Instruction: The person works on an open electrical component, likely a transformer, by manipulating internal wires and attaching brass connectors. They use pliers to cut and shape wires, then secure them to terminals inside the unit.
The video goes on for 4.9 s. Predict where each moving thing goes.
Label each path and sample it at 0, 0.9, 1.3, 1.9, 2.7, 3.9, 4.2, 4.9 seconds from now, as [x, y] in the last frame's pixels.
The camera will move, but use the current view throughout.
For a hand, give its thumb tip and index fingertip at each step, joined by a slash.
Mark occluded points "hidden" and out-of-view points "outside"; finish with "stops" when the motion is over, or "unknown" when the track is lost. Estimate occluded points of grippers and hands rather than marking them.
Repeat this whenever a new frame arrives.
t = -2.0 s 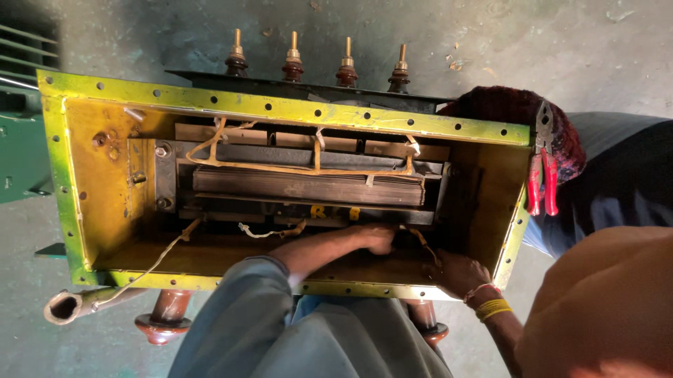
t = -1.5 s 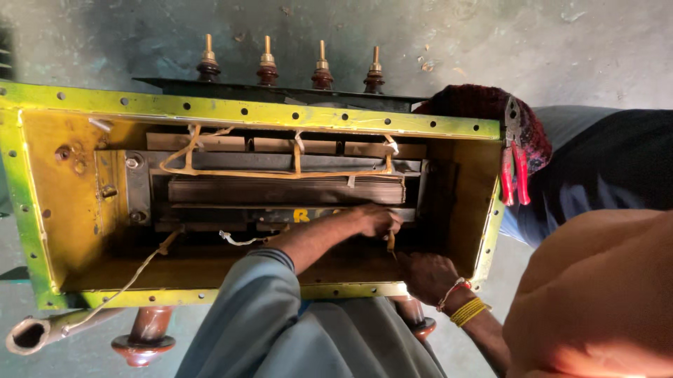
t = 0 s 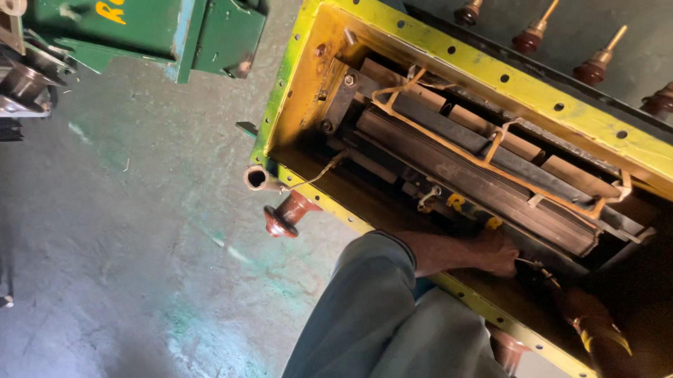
paper-wrapped lead wire: [538, 269] [521, 250] [513, 242] [513, 242] hidden hidden hidden hidden
long metal pipe: [263, 181] [263, 181] [263, 181] [265, 156] [285, 155] hidden hidden hidden
left hand: [508, 272]/[500, 264] [526, 260]/[527, 243] [283, 212]/[270, 217] [291, 150]/[261, 139] [331, 301]/[318, 289] [168, 107]/[168, 100] [137, 22]/[128, 8] outside
right hand: [550, 282]/[556, 291] [530, 260]/[535, 265] [524, 266]/[529, 269] [551, 268]/[557, 267] [434, 271]/[437, 261] [224, 91]/[231, 82] [219, 34]/[227, 22] outside

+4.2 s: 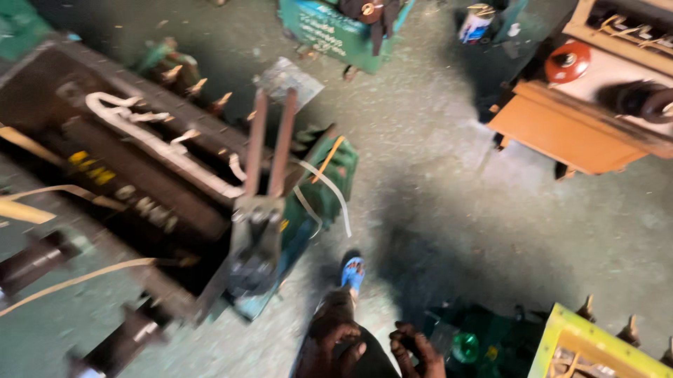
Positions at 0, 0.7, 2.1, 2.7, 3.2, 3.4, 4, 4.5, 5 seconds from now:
brass terminal stud: hidden hidden [492, 9] [489, 17] [490, 17] [492, 17] [492, 16] [485, 20] [485, 26]
brass terminal stud: hidden hidden [483, 6] [479, 12] [478, 16] [476, 19] [477, 22] [483, 15] [483, 21]
brass terminal stud: hidden hidden [480, 24] [480, 24] [480, 24] [480, 24] [480, 24] [476, 19] [481, 6]
left hand: [358, 347]/[352, 334] [469, 120]/[464, 124] [484, 9]/[483, 5] [482, 12]/[482, 12] [482, 17]/[483, 16] [482, 19]/[480, 20] [483, 22]/[479, 24] [477, 24]/[475, 29] [476, 16]/[475, 12]
right hand: [397, 343]/[401, 331] [486, 162]/[490, 153] [482, 4]/[481, 9] [482, 9]/[491, 16] [490, 10]/[489, 15] [491, 9]/[488, 15] [491, 7]/[488, 15] [485, 12]/[481, 19] [482, 18]/[478, 23]

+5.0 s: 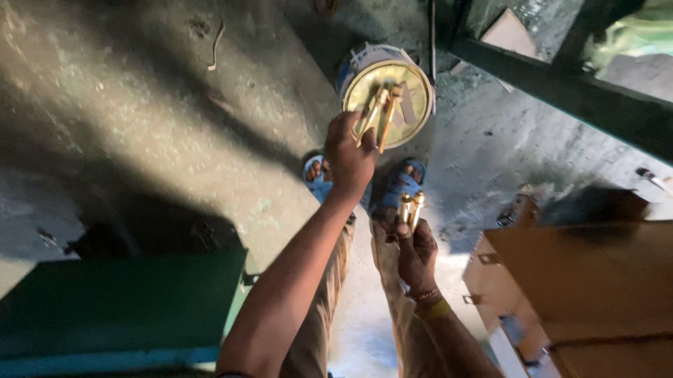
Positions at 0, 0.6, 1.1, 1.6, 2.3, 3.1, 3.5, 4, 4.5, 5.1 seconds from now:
brass terminal stud: [416, 211] hidden hidden hidden hidden hidden hidden hidden hidden outside
brass terminal stud: [405, 211] outside hidden hidden hidden hidden hidden hidden hidden outside
brass terminal stud: [371, 114] [336, 250] hidden hidden hidden hidden hidden hidden hidden hidden
left hand: [370, 124]/[358, 107] outside outside outside outside outside outside outside outside outside
right hand: [400, 215]/[394, 216] outside outside outside outside outside outside outside outside outside

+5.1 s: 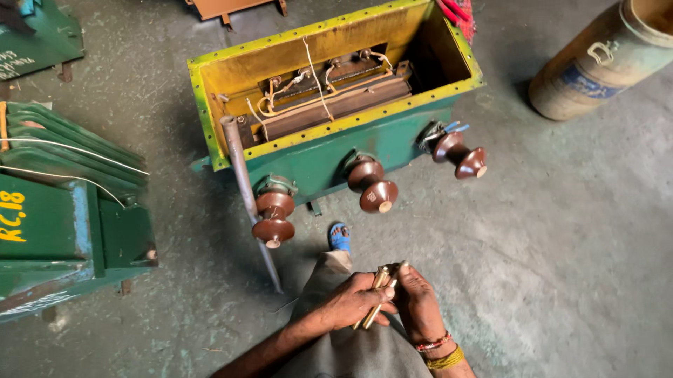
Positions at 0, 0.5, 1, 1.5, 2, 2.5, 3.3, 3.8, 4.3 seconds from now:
brass terminal stud: [379, 305] [419, 164] [381, 120] [394, 168] [454, 221] [438, 223] [389, 164] [372, 152] [334, 121]
brass terminal stud: [372, 292] [346, 183] [376, 152] [296, 267] [265, 270] hidden hidden hidden hidden
left hand: [388, 288]/[396, 284] [352, 167]/[361, 169] [379, 141]/[374, 142] [300, 261]/[294, 262] [262, 278]/[257, 277] [277, 228]/[239, 250] [378, 167]/[381, 159] [368, 150]/[363, 148] [328, 115]/[329, 120]
right hand: [408, 268]/[391, 272] [420, 161]/[413, 151] [380, 116]/[372, 114] [394, 171]/[394, 166] [455, 217]/[452, 200] [446, 209]/[442, 203] [408, 161]/[401, 163] [396, 153]/[392, 148] [351, 123]/[348, 119]

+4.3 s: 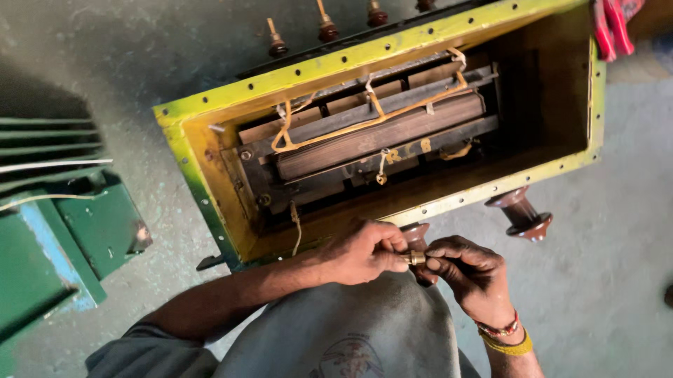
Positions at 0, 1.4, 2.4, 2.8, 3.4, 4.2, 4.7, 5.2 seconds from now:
brass terminal stud: [410, 258] [389, 265] [365, 238] [364, 238] [367, 236] [361, 230] [363, 227] [336, 162]
left hand: [408, 265]/[402, 251] [382, 269]/[374, 268] [373, 251]/[370, 229] [370, 254]/[362, 235] [364, 248]/[360, 253] [361, 251]/[356, 236] [360, 221]/[362, 228] [361, 174]/[363, 162]
right hand: [433, 264]/[428, 257] [408, 273]/[404, 267] [397, 244]/[395, 234] [393, 243]/[391, 232] [391, 237]/[389, 228] [391, 229]/[387, 217] [391, 227]/[389, 218] [403, 172]/[400, 161]

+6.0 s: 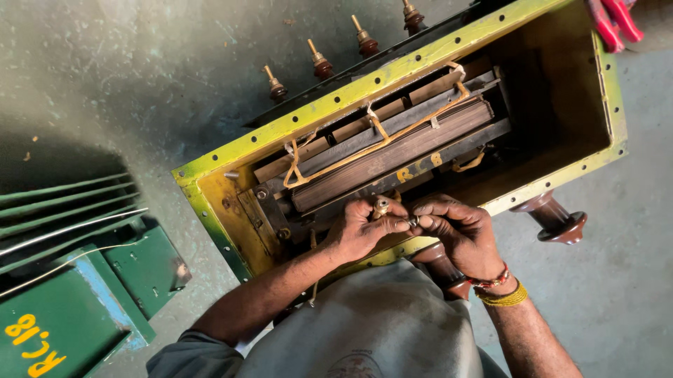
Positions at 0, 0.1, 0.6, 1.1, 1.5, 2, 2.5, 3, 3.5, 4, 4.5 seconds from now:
brass terminal stud: [381, 207] [387, 214] [393, 252] [386, 293] [409, 315] [401, 310] [396, 291] [380, 267] [385, 257] [390, 258] [390, 257]
lead wire with white tip: [399, 202] [401, 205] [405, 228] [397, 248] [394, 258] [391, 250] [384, 246] [375, 226] [370, 221] [375, 217] [375, 216]
left hand: [405, 225]/[408, 222] [409, 231]/[411, 227] [415, 267]/[408, 260] [408, 297]/[391, 294] [413, 323]/[410, 318] [404, 317]/[402, 317] [411, 301]/[387, 296] [390, 284]/[383, 284] [395, 273]/[386, 275] [397, 273]/[395, 275] [411, 284]/[385, 271]
right hand: [423, 222]/[417, 215] [428, 227]/[420, 222] [441, 273]/[425, 263] [426, 294]/[410, 289] [420, 294]/[403, 290] [410, 296]/[398, 295] [422, 265]/[394, 271] [379, 238]/[377, 236] [376, 242]/[378, 242] [376, 241]/[378, 232] [376, 228]/[382, 233]

